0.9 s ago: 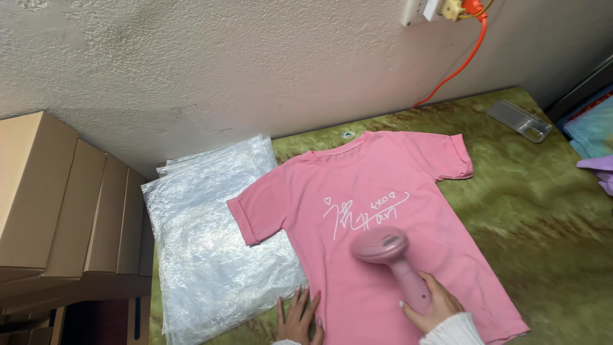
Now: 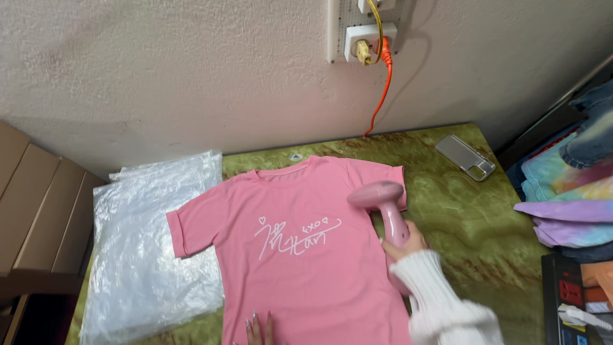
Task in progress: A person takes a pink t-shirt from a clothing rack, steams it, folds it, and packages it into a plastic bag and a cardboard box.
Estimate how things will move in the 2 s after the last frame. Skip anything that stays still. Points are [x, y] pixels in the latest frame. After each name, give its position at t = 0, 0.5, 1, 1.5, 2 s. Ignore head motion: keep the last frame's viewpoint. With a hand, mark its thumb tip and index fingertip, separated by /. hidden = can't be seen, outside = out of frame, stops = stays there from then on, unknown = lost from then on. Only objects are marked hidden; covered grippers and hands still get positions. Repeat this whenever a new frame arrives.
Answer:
pink handheld garment steamer: [389, 213] [397, 194] [400, 188] [398, 267] [395, 278]
left hand: [277, 325]/[268, 303] [294, 327]/[274, 304] [291, 333]/[272, 307] [294, 334]/[275, 308] [297, 341]/[277, 314]
right hand: [382, 243]/[400, 226] [394, 222]/[407, 203] [398, 215]/[410, 197] [407, 304]/[411, 270] [401, 314]/[410, 280]

